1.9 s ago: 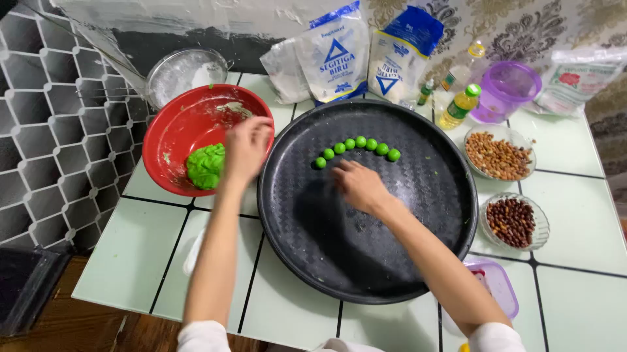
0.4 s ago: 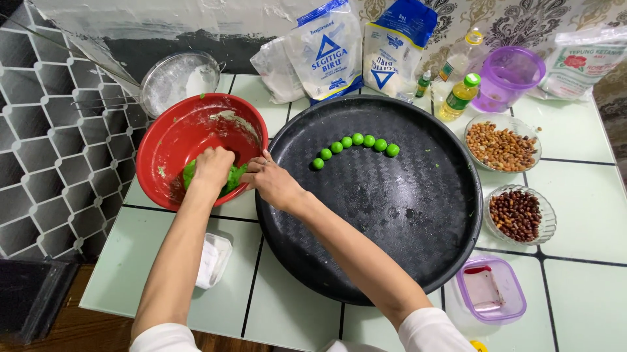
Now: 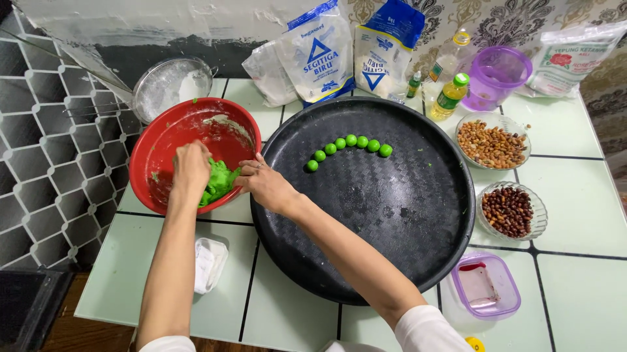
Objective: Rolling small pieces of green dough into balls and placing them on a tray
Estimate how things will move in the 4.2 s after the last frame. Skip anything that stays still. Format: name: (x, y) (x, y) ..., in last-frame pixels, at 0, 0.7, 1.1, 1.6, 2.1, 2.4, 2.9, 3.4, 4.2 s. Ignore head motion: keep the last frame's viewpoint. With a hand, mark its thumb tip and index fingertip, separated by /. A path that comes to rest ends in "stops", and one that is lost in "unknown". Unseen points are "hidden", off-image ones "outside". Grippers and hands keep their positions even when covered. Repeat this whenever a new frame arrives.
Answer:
small piece of green dough: hidden (299, 163) (345, 180) (366, 180) (378, 185) (372, 189) (368, 187) (369, 201) (338, 183)
left hand: (207, 164)/(210, 160) (298, 154)/(294, 145) (341, 162)/(354, 183) (358, 178)/(365, 165) (354, 178)/(353, 172) (370, 187)/(375, 176) (366, 188)/(373, 177) (376, 209)/(383, 190) (336, 171)/(346, 173)
right hand: (238, 195)/(235, 186) (322, 169)/(310, 153) (374, 176)/(362, 166) (363, 181)/(370, 157) (374, 189)/(378, 158) (377, 177)/(369, 166) (370, 187)/(367, 167) (374, 202)/(372, 173) (376, 189)/(370, 171)

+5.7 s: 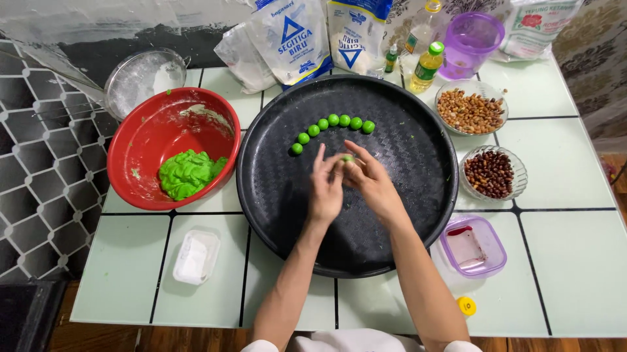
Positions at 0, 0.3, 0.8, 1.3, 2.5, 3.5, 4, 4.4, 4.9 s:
small piece of green dough: (348, 159) (348, 170) (355, 155) (324, 164) hidden (344, 166) (311, 151) (346, 156) (349, 161)
left hand: (341, 160)/(349, 155) (353, 167)/(350, 149) (344, 153)/(348, 147) (311, 146)/(335, 162) (350, 169)/(354, 158) (340, 156)/(342, 149) (314, 142)/(326, 147) (336, 162)/(320, 128) (207, 164)/(208, 158)
right hand: (344, 163)/(341, 141) (349, 177)/(346, 136) (361, 156)/(360, 130) (350, 163)/(339, 154) (372, 145)/(364, 119) (346, 167)/(347, 141) (350, 152)/(341, 142) stops

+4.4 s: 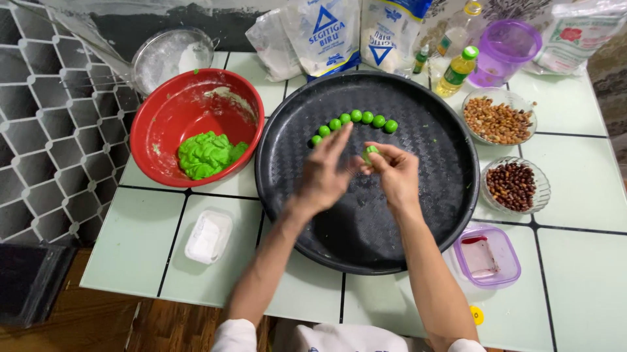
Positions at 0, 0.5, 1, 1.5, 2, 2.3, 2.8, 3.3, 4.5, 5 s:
small piece of green dough: (370, 154) (374, 158) (371, 156) (381, 150) (364, 141) (367, 144) (360, 162) (357, 182) (367, 149) (369, 142)
left hand: (364, 158)/(352, 122) (226, 148)/(227, 142) (209, 141)/(213, 139) (224, 127)/(219, 120) (358, 143)/(365, 125) (371, 141)/(376, 135) (365, 165)/(362, 156) (350, 174)/(357, 178) (373, 144)/(376, 132) (356, 140)/(364, 130)
right hand: (370, 153)/(367, 142) (374, 154)/(371, 142) (374, 154)/(370, 143) (373, 153)/(376, 138) (374, 141)/(365, 127) (388, 134)/(374, 123) (368, 144)/(358, 141) (356, 164)/(350, 157) (374, 167)/(369, 123) (388, 143)/(378, 122)

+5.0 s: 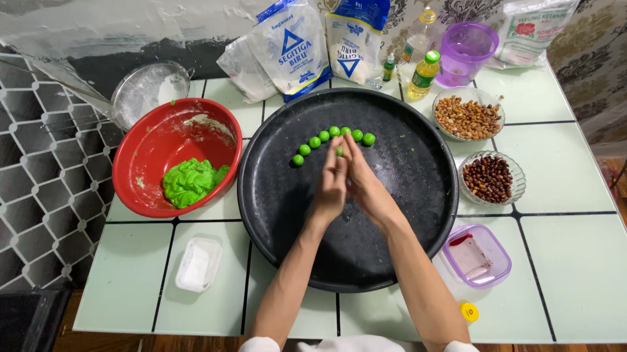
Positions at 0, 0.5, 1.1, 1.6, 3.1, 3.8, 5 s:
small piece of green dough: (340, 152) (343, 166) (346, 183) hidden hidden hidden hidden
square purple-rimmed plastic container: (476, 255) (476, 255) (476, 255) (467, 248) (488, 242) (470, 242) (484, 247)
yellow bottle cap: (469, 312) (469, 312) (469, 312) (469, 312) (495, 279) hidden hidden
left hand: (329, 151)/(338, 140) (345, 168)/(357, 151) (345, 171)/(360, 167) (396, 291)/(390, 268) (474, 264)/(470, 268) (421, 222)/(432, 217) (485, 275)/(489, 258)
right hand: (353, 152)/(346, 132) (353, 141)/(360, 112) (381, 178)/(391, 145) (444, 274)/(478, 225) (486, 281)/(532, 260) (477, 228)/(482, 197) (513, 286)/(550, 260)

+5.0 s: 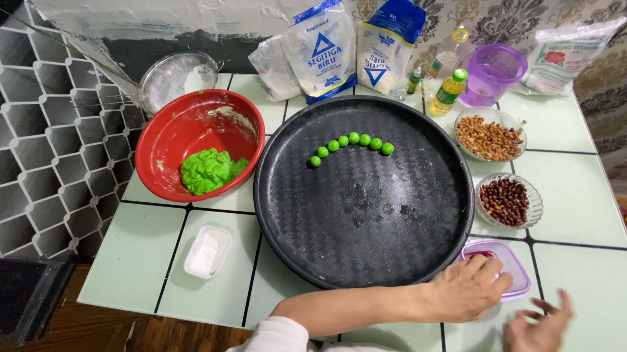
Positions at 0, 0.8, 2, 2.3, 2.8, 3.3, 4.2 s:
small piece of green dough: hidden hidden (341, 163) (355, 163) (344, 173) (343, 161) (364, 159)
left hand: (493, 297)/(500, 279) (380, 161)/(377, 145) (332, 158)/(350, 159) (350, 168)/(366, 152) (348, 171)/(356, 161) (354, 152)/(358, 146) (346, 159)/(359, 149)
right hand: (520, 311)/(560, 289) (382, 150)/(377, 130) (357, 166)/(352, 151) (355, 164)/(355, 150) (346, 175)/(352, 147) (367, 171)/(361, 146) (377, 154)/(376, 134)

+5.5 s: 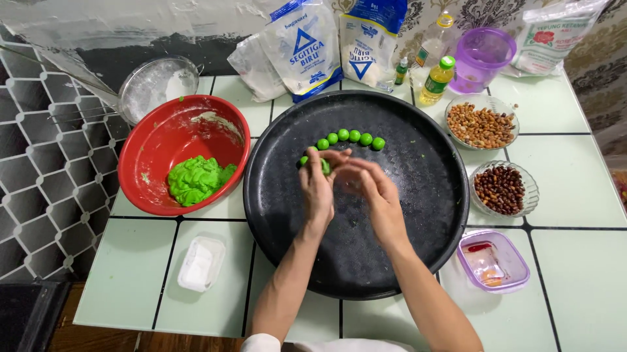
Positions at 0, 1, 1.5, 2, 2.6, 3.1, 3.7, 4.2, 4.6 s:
small piece of green dough: (324, 167) hidden hidden hidden hidden hidden hidden (347, 184) (351, 182)
left hand: (311, 149)/(341, 151) (346, 176)/(340, 121) (353, 163)/(354, 126) (358, 156)/(357, 139) (352, 156)/(357, 132) (345, 155)/(336, 115) (355, 161)/(349, 127) (342, 162)/(347, 129) (356, 174)/(355, 150)
right hand: (361, 172)/(345, 156) (356, 154)/(359, 116) (370, 180)/(370, 131) (364, 173)/(361, 138) (361, 195)/(356, 153) (349, 183)/(353, 145) (355, 175)/(353, 150) (414, 149)/(413, 124) (348, 178)/(365, 142)

